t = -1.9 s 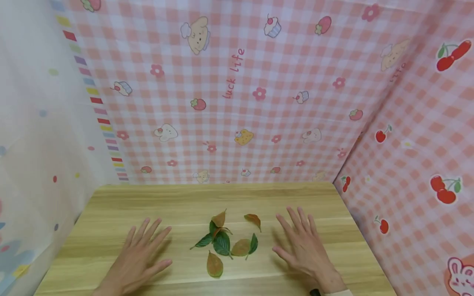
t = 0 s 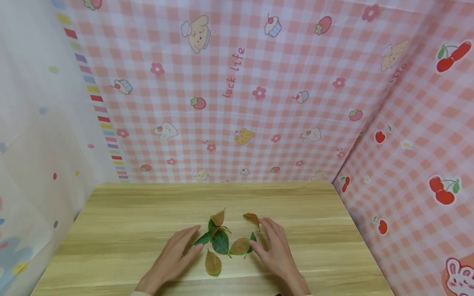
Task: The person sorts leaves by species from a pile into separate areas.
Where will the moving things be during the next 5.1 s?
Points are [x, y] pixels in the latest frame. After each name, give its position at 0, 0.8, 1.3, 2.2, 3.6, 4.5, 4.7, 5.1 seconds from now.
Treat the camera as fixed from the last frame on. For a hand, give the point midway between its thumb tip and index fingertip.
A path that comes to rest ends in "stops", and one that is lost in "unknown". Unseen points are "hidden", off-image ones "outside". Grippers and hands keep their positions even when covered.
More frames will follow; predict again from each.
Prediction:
narrow green leaf: [204, 238] [205, 238] [205, 238] [205, 238] [159, 227] [123, 212] [125, 210] [127, 210]
left hand: [201, 231] [204, 235] [203, 236] [202, 236] [156, 227] [123, 214] stops
right hand: [253, 227] [233, 226] [223, 223] stops

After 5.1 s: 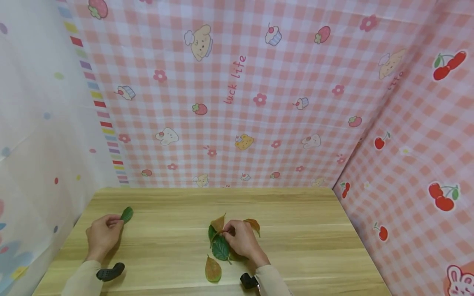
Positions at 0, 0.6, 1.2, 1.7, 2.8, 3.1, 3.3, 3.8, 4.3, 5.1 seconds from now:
red-orange leaf: [218, 234] [217, 235] [224, 226] [235, 221] [271, 219] [273, 219] [274, 218] [276, 220] [274, 219] [272, 216]
right hand: [223, 230] [223, 229] [226, 225] [239, 219] [274, 214] [275, 216] [276, 217] [277, 220] [275, 221] [273, 218]

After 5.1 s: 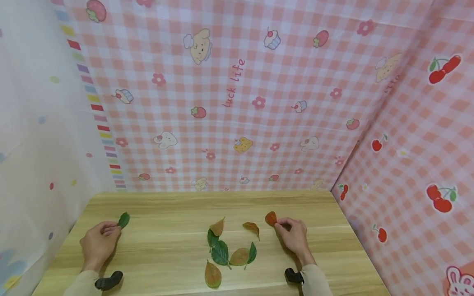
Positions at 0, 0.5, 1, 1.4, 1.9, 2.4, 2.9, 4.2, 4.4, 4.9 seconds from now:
left hand: [122, 222] [122, 222] [123, 221] [122, 221] [149, 221] [188, 230] [202, 233] [211, 230] stops
right hand: [272, 220] [273, 220] [272, 221] [272, 221] [273, 221] [272, 221] [275, 217] [227, 250] [219, 259] [208, 263]

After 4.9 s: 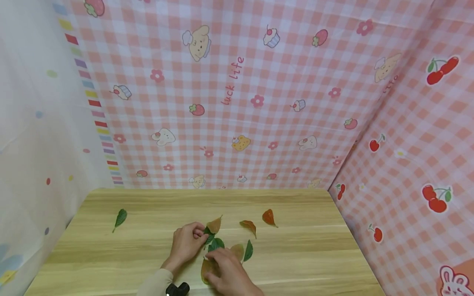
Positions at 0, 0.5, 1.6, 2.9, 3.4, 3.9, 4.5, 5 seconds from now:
oval green leaf: [210, 234] [209, 234] [185, 230] [138, 220] stops
orange leaf with yellow-green edge: [207, 271] [207, 272] [208, 272] [207, 273] [207, 272] [207, 273] [207, 277] [215, 265]
left hand: [207, 228] [208, 229] [185, 228] [139, 222] [136, 220] stops
right hand: [205, 260] [204, 265] [205, 266] [204, 267] [205, 267] [204, 267] [204, 263] [214, 250]

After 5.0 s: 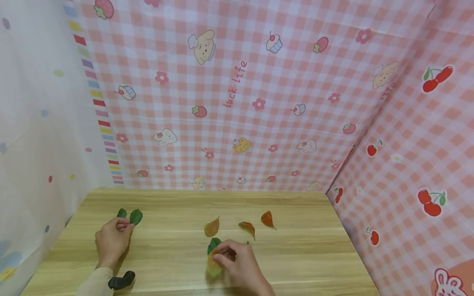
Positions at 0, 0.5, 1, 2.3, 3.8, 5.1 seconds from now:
orange leaf with yellow-green edge: [214, 265] [227, 251] [236, 241] [284, 221] [279, 218] [279, 217]
right hand: [213, 250] [228, 240] [236, 234] [280, 224] [278, 217] [279, 217]

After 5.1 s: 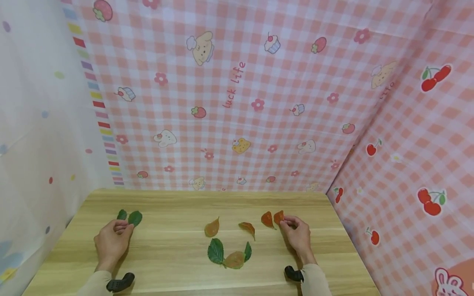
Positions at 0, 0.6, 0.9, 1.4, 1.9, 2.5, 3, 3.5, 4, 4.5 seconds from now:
left hand: [134, 220] [133, 222] [133, 223] [156, 223] [198, 245] [213, 245] [215, 247] [214, 248] stops
right hand: [279, 217] [281, 216] [287, 216] [279, 219] [253, 219] [229, 218] [222, 215] [218, 218] stops

